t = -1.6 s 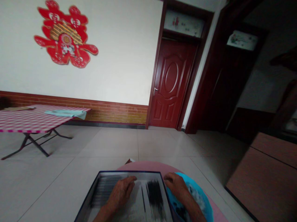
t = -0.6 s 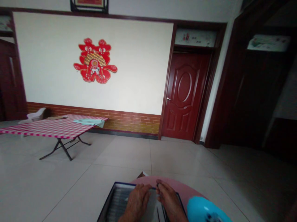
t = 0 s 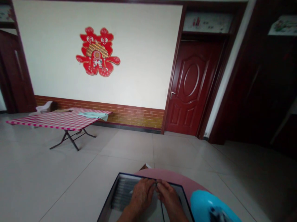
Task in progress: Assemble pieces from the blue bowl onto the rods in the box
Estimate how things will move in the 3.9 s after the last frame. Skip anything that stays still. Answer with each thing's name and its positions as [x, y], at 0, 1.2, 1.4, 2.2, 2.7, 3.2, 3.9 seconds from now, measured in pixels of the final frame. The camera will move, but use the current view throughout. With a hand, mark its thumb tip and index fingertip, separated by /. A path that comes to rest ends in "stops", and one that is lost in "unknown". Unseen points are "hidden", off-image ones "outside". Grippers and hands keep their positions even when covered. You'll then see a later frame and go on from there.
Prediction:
clear pen barrel: [154, 184] [155, 187] [156, 188] [154, 188] [154, 189] [154, 190] [144, 179]
left hand: [153, 187]/[157, 183] [155, 188]/[157, 191] [154, 189]/[156, 192] [153, 190]/[154, 194] [153, 191]/[154, 193] [154, 191]/[155, 192] [147, 176]/[146, 169]
right hand: [158, 183]/[156, 181] [158, 184]/[157, 192] unknown

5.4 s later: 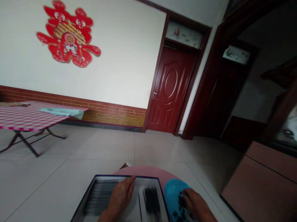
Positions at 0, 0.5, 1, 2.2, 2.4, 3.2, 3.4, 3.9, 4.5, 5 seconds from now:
clear pen barrel: [134, 181] [137, 178] [136, 182] [136, 189] [136, 189] [135, 183] [131, 178] hidden hidden hidden
small translucent pen cap: hidden [146, 173] [140, 179] [138, 189] [138, 188] [137, 182] [135, 177] hidden hidden hidden
left hand: [132, 183]/[136, 178] [132, 183]/[137, 176] [134, 186]/[139, 182] [138, 185]/[134, 200] [136, 187]/[135, 196] [135, 186]/[136, 187] [127, 182]/[128, 182] [113, 183]/[115, 184] stops

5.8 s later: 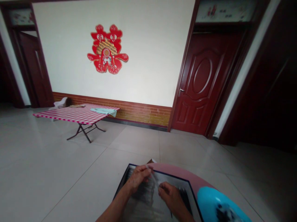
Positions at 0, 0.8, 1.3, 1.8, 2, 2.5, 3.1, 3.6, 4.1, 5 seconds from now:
clear pen barrel: [153, 176] [159, 177] [161, 176] [159, 179] [159, 179] [159, 179] [158, 180] [161, 178] [160, 178] hidden
thin black pen refill: hidden hidden [166, 189] [174, 175] [176, 175] [170, 177] [167, 178] hidden hidden hidden
left hand: [151, 168]/[153, 169] [158, 181]/[160, 176] [158, 181]/[162, 175] [158, 181]/[160, 178] [158, 181]/[160, 181] [159, 182]/[162, 180] [159, 182]/[160, 186] [157, 182]/[162, 177] [156, 181]/[160, 176] [154, 174]/[154, 176]
right hand: [160, 189]/[158, 192] [170, 197]/[170, 198] [166, 184]/[165, 186] [171, 175]/[168, 174] [172, 174]/[167, 176] [168, 176]/[164, 180] [178, 174]/[175, 172] [167, 177]/[165, 177] [164, 182]/[159, 178] [181, 174]/[179, 170]

